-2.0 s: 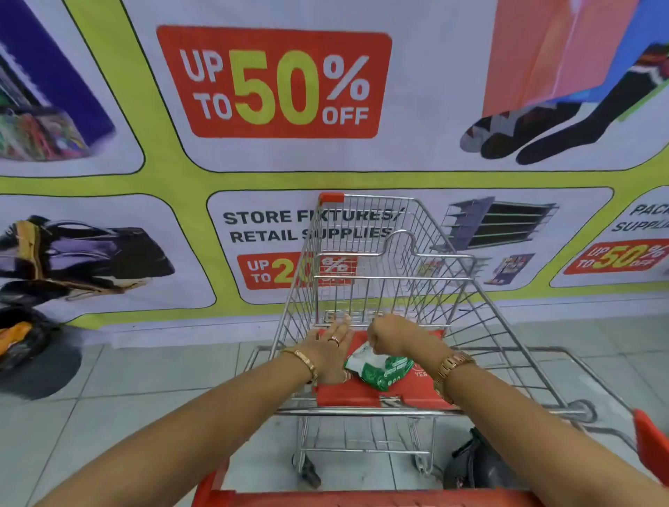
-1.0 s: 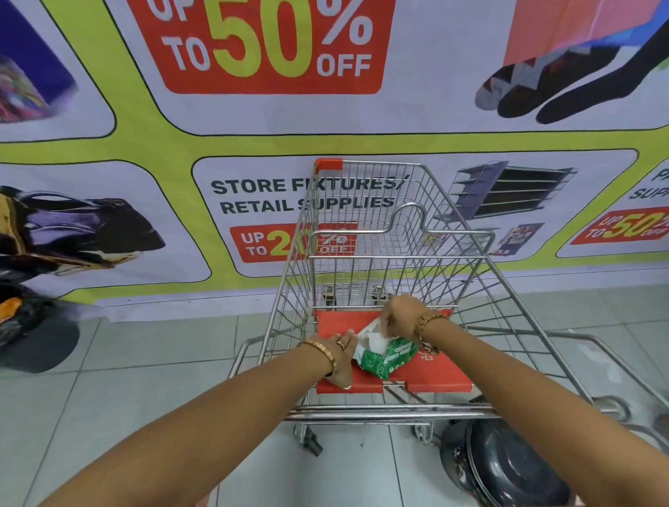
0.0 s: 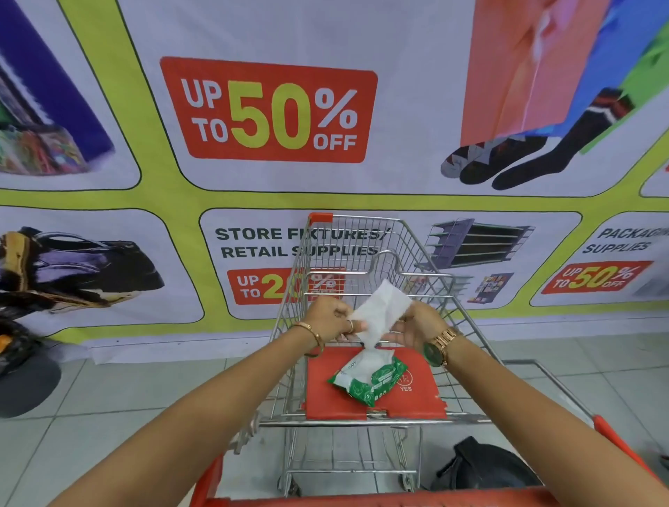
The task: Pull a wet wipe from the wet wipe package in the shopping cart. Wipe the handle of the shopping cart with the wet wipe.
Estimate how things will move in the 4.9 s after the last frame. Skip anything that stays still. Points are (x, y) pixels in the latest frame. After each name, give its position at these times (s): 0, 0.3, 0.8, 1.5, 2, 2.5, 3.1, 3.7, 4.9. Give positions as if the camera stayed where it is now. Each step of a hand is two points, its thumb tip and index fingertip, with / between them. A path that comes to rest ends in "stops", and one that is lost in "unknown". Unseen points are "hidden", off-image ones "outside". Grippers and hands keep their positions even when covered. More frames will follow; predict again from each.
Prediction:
white wet wipe: (379, 312) (370, 303) (374, 315) (365, 471) outside (411, 497) outside outside outside
left hand: (363, 331)/(353, 332) (346, 312)/(346, 313) (324, 305)/(329, 303) (273, 460)/(274, 441) outside/(268, 486) (260, 422)/(240, 379) (262, 423)/(240, 379) (269, 425)/(240, 379) (312, 427)/(289, 375)
right hand: (392, 306)/(381, 304) (391, 290)/(383, 295) (400, 323)/(415, 318) (457, 472)/(429, 467) outside (337, 488)/(343, 466) (393, 487)/(393, 488) (424, 491)/(417, 482) (407, 467)/(402, 468)

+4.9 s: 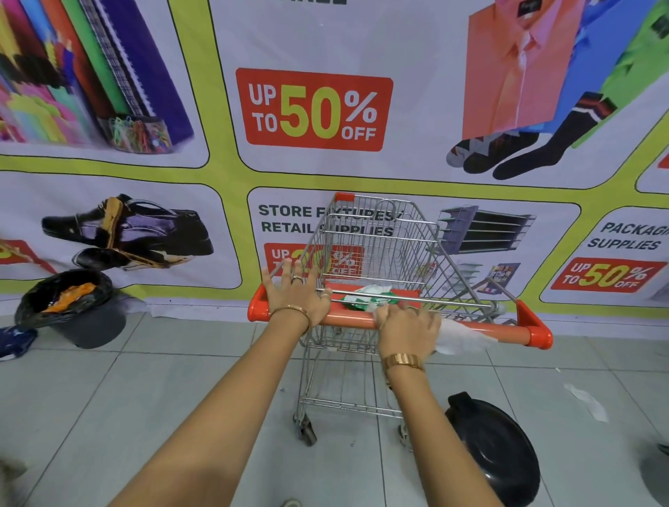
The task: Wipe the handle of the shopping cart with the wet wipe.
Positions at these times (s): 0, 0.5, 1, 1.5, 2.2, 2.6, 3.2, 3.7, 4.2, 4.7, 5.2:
white wet wipe: (445, 336) (472, 335) (476, 338) (512, 342) (471, 336) (515, 342) (510, 344) (485, 337) (388, 325) (395, 329) (489, 340)
left hand: (326, 286)/(313, 261) (330, 287)/(317, 265) (331, 287)/(315, 263) (330, 286)/(316, 258) (359, 288)/(344, 263) (356, 288)/(339, 264) (357, 288)/(343, 265) (316, 271)/(305, 251) (287, 279)/(279, 258) (295, 279)/(285, 258) (295, 281)/(284, 261)
right hand: (383, 308)/(381, 319) (414, 310)/(413, 324) (416, 311)/(411, 323) (463, 325)/(460, 329) (411, 317)/(410, 325) (447, 320)/(446, 328) (447, 313)/(445, 326) (427, 312)/(426, 324) (337, 302)/(342, 316) (336, 300)/(341, 318) (425, 308)/(424, 329)

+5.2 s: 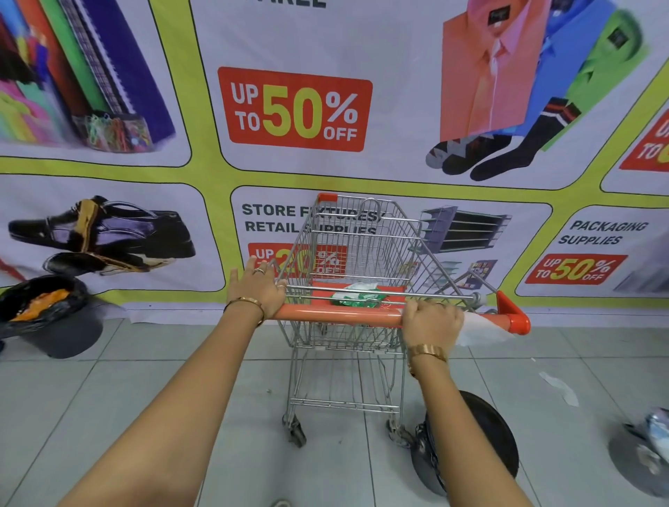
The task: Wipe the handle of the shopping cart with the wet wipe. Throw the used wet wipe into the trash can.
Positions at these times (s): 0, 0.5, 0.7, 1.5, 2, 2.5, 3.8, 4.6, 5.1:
white wet wipe: (467, 327) (430, 321) (461, 324) (347, 259) (438, 194) (552, 249) (624, 370) (510, 413) (511, 418)
left hand: (282, 278)/(271, 258) (280, 277)/(270, 255) (284, 277)/(273, 255) (302, 260)/(306, 263) (405, 211)/(406, 212) (505, 234)/(501, 231) (574, 354)/(555, 339) (500, 410)/(488, 405) (524, 390)/(513, 382)
right hand: (408, 300)/(408, 320) (378, 299)/(379, 315) (410, 303)/(408, 317) (375, 223)/(352, 218) (498, 172)/(486, 150) (635, 261)/(597, 240) (659, 389)/(653, 387) (544, 415)/(535, 428) (570, 390)/(561, 405)

